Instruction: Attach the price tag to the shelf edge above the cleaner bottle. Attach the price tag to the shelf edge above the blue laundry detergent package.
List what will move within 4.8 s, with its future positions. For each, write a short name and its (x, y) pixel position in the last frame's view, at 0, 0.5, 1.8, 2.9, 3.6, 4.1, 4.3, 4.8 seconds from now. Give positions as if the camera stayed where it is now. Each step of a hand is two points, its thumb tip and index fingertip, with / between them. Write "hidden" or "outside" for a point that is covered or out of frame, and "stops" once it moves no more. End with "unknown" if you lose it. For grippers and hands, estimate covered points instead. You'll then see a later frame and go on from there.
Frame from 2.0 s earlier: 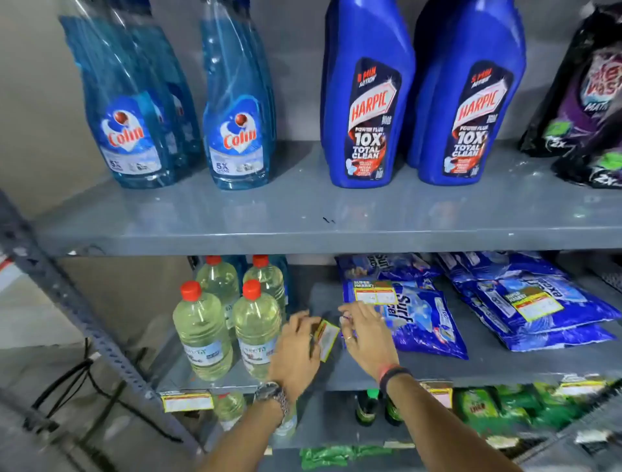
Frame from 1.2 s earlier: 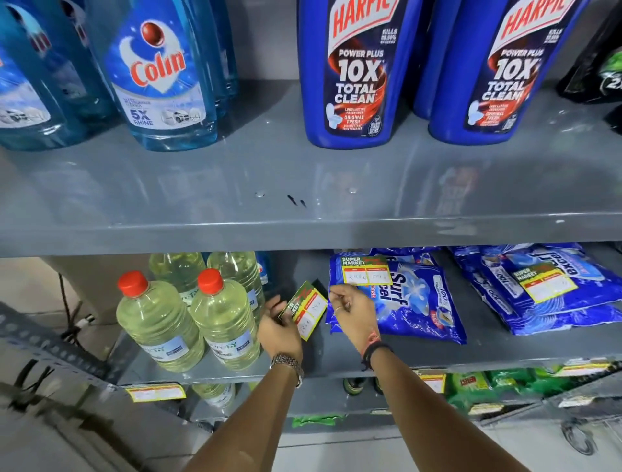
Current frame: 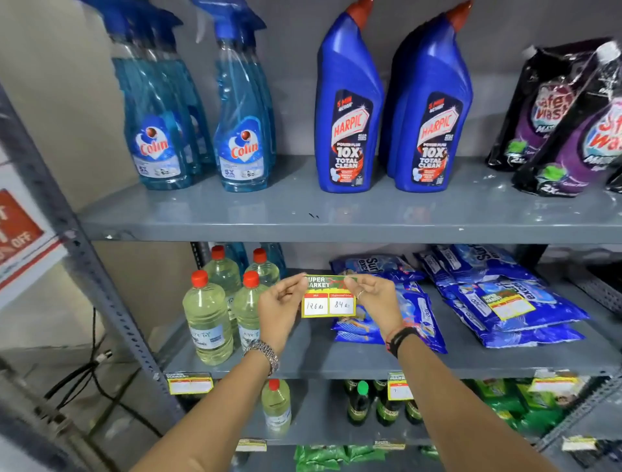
yellow and green price tag marked 84: (328, 296) (201, 262) (195, 246) (180, 248) stops
yellow and green price tag marked 124: (362, 290) (362, 290) (362, 290) (362, 290) (358, 292) (364, 288) (369, 286) (382, 292)
left hand: (306, 282)/(303, 276) (163, 249)/(166, 247) (169, 222)/(175, 213) (334, 311)/(329, 304) (339, 283)/(338, 291) (342, 277)/(342, 283) (355, 274)/(357, 278) (373, 282)/(368, 276)
right hand: (345, 281)/(343, 279) (213, 243)/(213, 239) (200, 225)/(203, 210) (415, 314)/(400, 298) (377, 280)/(376, 287) (386, 279)/(384, 281) (393, 278)/(389, 278) (409, 279)/(405, 279)

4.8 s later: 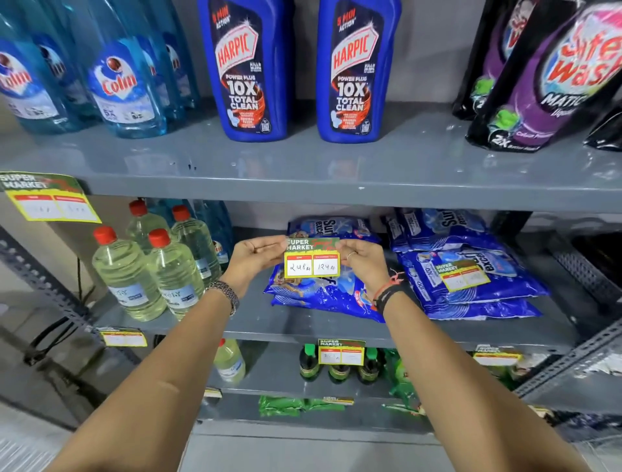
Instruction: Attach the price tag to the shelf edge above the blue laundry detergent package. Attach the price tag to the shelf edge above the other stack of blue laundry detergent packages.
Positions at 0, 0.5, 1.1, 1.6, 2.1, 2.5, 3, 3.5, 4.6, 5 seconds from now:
yellow and green price tag marked 124: (312, 258) (298, 221) (304, 210) (294, 210) (302, 209) (321, 209) (408, 205) stops
yellow and green price tag marked 125: (463, 275) (463, 275) (463, 275) (463, 275) (463, 275) (463, 275) (454, 276) (440, 281) (469, 272) (577, 231)
left hand: (289, 247)/(289, 240) (261, 200)/(260, 193) (270, 184)/(266, 181) (287, 176)/(285, 170) (275, 176)/(285, 166) (332, 219)/(328, 186) (442, 277)/(437, 278) (437, 270)/(440, 274) (481, 253)/(472, 249) outside
right hand: (337, 246)/(336, 245) (334, 206)/(336, 206) (342, 193)/(343, 193) (284, 184)/(318, 166) (339, 189)/(320, 165) (380, 209)/(347, 179) (515, 281)/(500, 273) (471, 260)/(472, 259) (536, 251)/(543, 251) outside

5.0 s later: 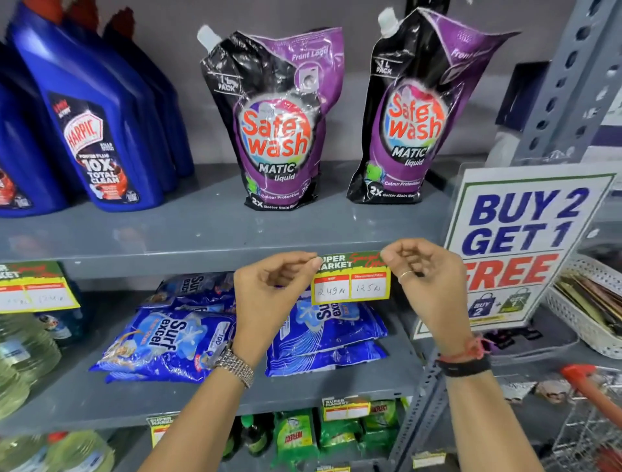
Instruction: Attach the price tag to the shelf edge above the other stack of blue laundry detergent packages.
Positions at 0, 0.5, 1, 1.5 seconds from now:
left hand: (318, 262)/(317, 254) (328, 250)/(325, 245) (334, 242)/(326, 230) (331, 241)/(328, 230)
right hand: (382, 252)/(385, 254) (382, 241)/(385, 243) (354, 246)/(371, 221) (396, 251)/(383, 228)

